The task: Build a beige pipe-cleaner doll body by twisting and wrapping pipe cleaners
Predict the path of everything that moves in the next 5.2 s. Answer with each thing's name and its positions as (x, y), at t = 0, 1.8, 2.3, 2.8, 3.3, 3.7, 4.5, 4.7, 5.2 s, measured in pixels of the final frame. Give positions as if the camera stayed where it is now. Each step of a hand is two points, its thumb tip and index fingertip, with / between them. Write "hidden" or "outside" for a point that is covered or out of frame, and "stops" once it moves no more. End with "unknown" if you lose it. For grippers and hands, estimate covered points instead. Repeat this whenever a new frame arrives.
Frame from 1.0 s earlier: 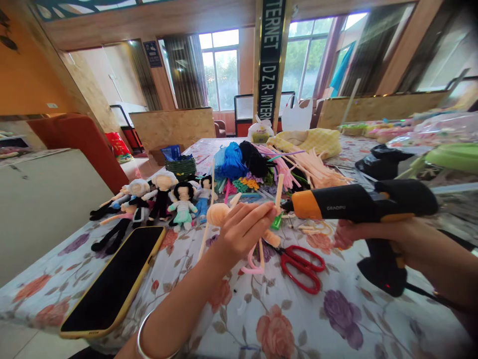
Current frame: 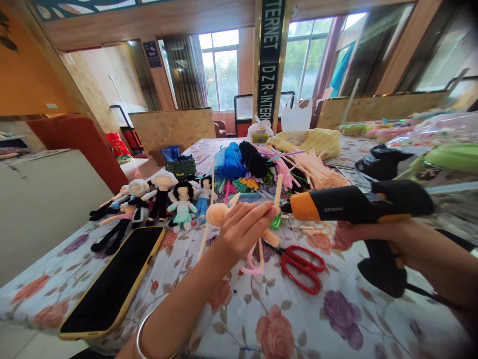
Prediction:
black and orange hot glue gun: (364, 213) (371, 205) (396, 199) (384, 207) (392, 216) stops
beige pipe-cleaner doll body: (238, 216) (254, 213) (257, 216) (257, 220) (254, 221) (248, 225) (257, 244) (256, 244) (249, 251)
left hand: (271, 220)/(278, 216) (265, 206)/(267, 202) (266, 209)/(269, 202) (269, 212)/(273, 201) (266, 210)/(271, 200) (254, 182)/(257, 187) (282, 206)/(285, 212) (286, 210)/(287, 214) (290, 221)/(290, 227)
right hand: (334, 232)/(345, 236) (335, 221)/(344, 224) (367, 214)/(360, 204) (368, 220)/(368, 219) (360, 199)/(366, 200) (309, 191)/(302, 180) (303, 218)/(301, 221) stops

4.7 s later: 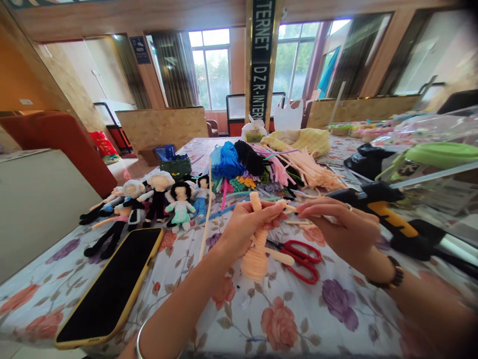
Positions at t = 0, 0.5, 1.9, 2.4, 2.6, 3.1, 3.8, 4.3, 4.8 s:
beige pipe-cleaner doll body: (258, 239) (252, 247) (252, 250) (256, 248) (255, 245) (255, 239) (252, 237) (251, 241) (249, 242)
left hand: (286, 205)/(287, 209) (290, 216)/(289, 222) (304, 242)/(296, 242) (302, 236)/(299, 235) (298, 228)/(296, 224) (291, 208)/(287, 211) (284, 205)/(283, 208) (284, 209)/(280, 210) (282, 211)/(279, 212)
right hand: (304, 212)/(302, 217) (302, 214)/(303, 216) (302, 217)/(293, 221) (299, 212)/(296, 220) (295, 213)/(293, 218) (291, 212)/(290, 212) (295, 218)/(289, 209) (291, 215)/(291, 213) (294, 217)/(290, 218)

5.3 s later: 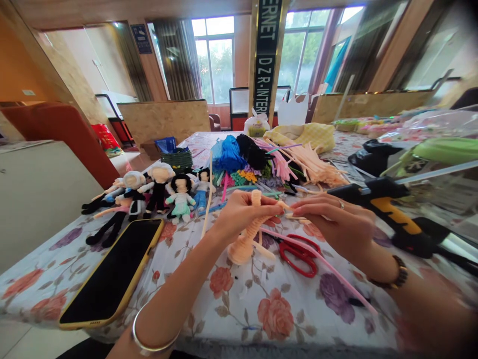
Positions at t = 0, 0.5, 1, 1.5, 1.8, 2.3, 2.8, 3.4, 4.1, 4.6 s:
beige pipe-cleaner doll body: (249, 234) (248, 237) (250, 239) (252, 237) (253, 236) (256, 231) (258, 231) (263, 233) (262, 210) (266, 210)
left hand: (286, 208)/(284, 207) (292, 216)/(289, 215) (297, 218)/(293, 218) (295, 211)/(290, 215) (296, 209)/(292, 213) (292, 199)/(291, 206) (292, 199)/(291, 205) (295, 199)/(292, 200) (288, 198)/(285, 200) (284, 207)/(294, 214)
right hand: (300, 212)/(295, 217) (299, 214)/(294, 217) (308, 218)/(302, 222) (311, 222)/(305, 224) (310, 221)/(305, 224) (304, 216)/(303, 218) (296, 211)/(294, 213) (302, 206)/(299, 208) (303, 199)/(294, 202) (300, 197)/(291, 206)

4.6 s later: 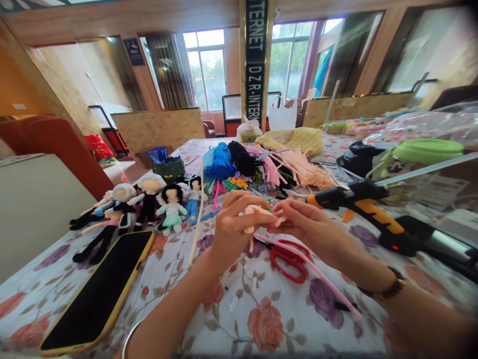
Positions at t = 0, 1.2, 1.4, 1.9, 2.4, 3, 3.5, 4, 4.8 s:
beige pipe-cleaner doll body: (252, 219) (246, 193) (239, 191) (235, 191) (233, 190) (229, 191) (231, 191) (235, 191) (236, 193)
red-handled scissors: (285, 256) (285, 256) (285, 256) (285, 256) (284, 261) (291, 250) (291, 231) (291, 232) (299, 235)
long pink pipe cleaner: (313, 266) (313, 266) (313, 266) (310, 248) (282, 222) stops
left hand: (269, 216)/(279, 223) (264, 205)/(256, 187) (258, 199)/(248, 184) (255, 197)/(246, 183) (250, 196)/(242, 183) (247, 193)/(239, 184) (252, 194)/(242, 185) (255, 197)/(244, 183) (255, 197)/(248, 186)
right hand: (283, 205)/(276, 214) (277, 206)/(272, 202) (280, 211)/(286, 217) (298, 227)/(296, 234) (288, 257)/(296, 257) (289, 254)/(289, 252) (284, 233)/(293, 229) (285, 234)/(291, 228) (287, 238)/(304, 249)

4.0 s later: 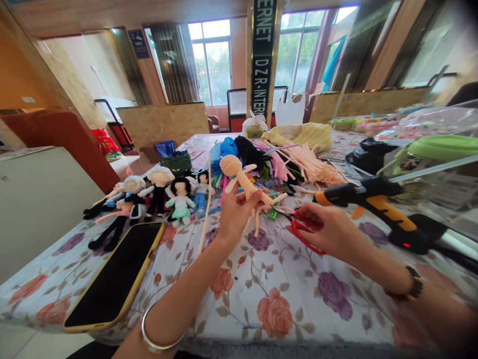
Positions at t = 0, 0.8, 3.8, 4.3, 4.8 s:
beige pipe-cleaner doll body: (245, 183) (246, 186) (266, 191) stops
red-handled scissors: (300, 225) (309, 228) hidden (303, 245) (303, 245)
left hand: (265, 190)/(253, 176) (266, 190)/(257, 180) (273, 209)/(269, 196) unknown
right hand: (293, 227)/(299, 222) (296, 231)/(313, 242) unknown

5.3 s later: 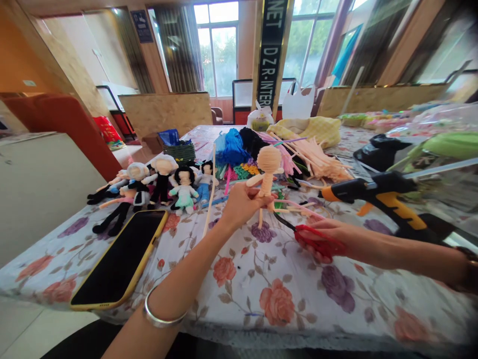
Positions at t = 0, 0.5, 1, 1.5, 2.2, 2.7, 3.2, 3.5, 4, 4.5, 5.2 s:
beige pipe-cleaner doll body: (267, 182) (265, 181) (266, 181) (265, 180) (256, 178) (255, 179) (253, 180) (254, 180) (251, 175) (246, 179) (253, 183)
red-handled scissors: (308, 235) (306, 234) (308, 239) (307, 240) (311, 231) (298, 201) (306, 191) (298, 197) (293, 193) (300, 187) (311, 181)
left hand: (276, 198)/(273, 184) (280, 197)/(273, 183) (278, 198)/(273, 181) (279, 197)/(272, 177) (270, 191)/(264, 175) (271, 188)/(266, 175) (270, 186)/(263, 178) (272, 186)/(263, 181) (276, 182)/(261, 174) (273, 183)/(262, 182) (285, 193)/(274, 188)
right hand: (297, 233)/(302, 246) (297, 234)/(301, 248) (309, 251)/(314, 254) (307, 248)/(307, 254) (293, 231)/(304, 245) (279, 206)/(286, 205) (290, 194)/(300, 191) (279, 197)/(285, 198) (274, 193)/(285, 194) (282, 187)/(287, 191) (290, 181)/(303, 183)

